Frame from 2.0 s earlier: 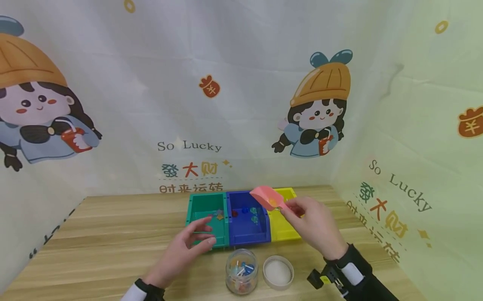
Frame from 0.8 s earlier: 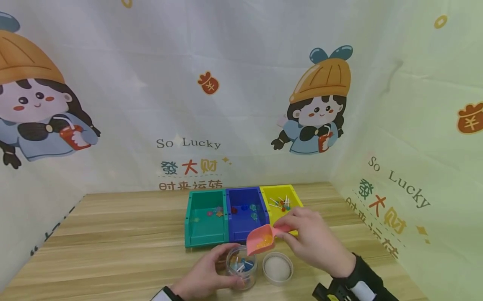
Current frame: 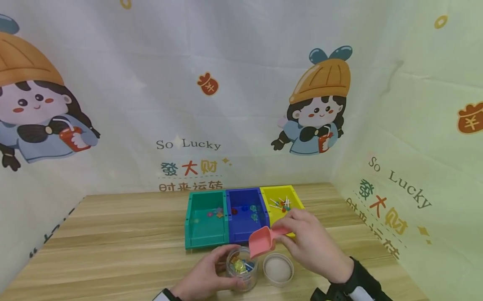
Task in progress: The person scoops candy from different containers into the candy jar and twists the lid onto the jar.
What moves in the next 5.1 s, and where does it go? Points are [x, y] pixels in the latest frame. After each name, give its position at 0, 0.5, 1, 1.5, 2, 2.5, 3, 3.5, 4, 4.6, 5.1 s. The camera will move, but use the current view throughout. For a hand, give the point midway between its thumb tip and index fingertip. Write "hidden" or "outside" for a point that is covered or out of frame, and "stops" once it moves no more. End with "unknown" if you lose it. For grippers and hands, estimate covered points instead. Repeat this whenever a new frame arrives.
pink plastic scoop: [263, 240] [263, 240] [266, 232] [272, 211] [288, 202] [291, 218] [286, 218] [281, 212] [278, 209] stops
left hand: [238, 254] [237, 253] [228, 239] [203, 209] [183, 206] [188, 211] stops
right hand: [265, 231] [266, 230] [270, 222] [276, 203] [289, 195] [287, 208] [282, 212] [277, 209] [277, 209] [273, 207] [277, 210]

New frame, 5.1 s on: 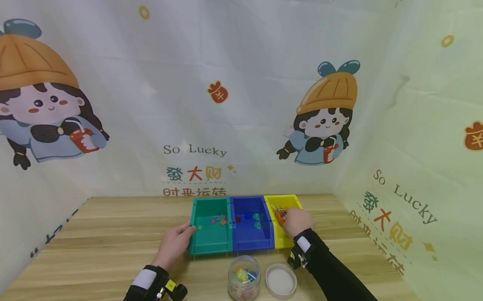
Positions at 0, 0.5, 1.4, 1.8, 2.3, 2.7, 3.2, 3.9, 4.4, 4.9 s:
pink plastic scoop: [281, 217] [283, 213] [291, 205] [292, 201] [295, 198] [295, 199] [292, 207] [285, 225] [275, 246] [267, 250]
bunch of small colorful lollipops: [281, 212] [281, 208] [287, 200] [288, 198] [290, 195] [289, 195] [284, 203] [276, 222] [265, 248] [244, 272]
left hand: [192, 217] [193, 216] [191, 216] [193, 211] [205, 218] [214, 227] [234, 254] [240, 262] stops
right hand: [280, 218] [283, 218] [287, 213] [290, 210] [294, 207] [297, 206] [295, 210] [293, 225] [282, 241] [273, 242]

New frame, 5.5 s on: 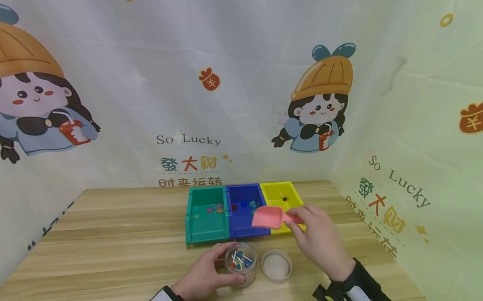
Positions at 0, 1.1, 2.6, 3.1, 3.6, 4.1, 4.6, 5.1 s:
pink plastic scoop: [270, 217] [293, 209] [286, 214] stops
white round jar lid: [277, 265] [277, 265] [276, 264] [274, 257] [264, 240] [253, 238] [241, 255] [241, 256]
right hand: [278, 215] [294, 208] [264, 252] [260, 250] [250, 232] [250, 237] [237, 253] [236, 254]

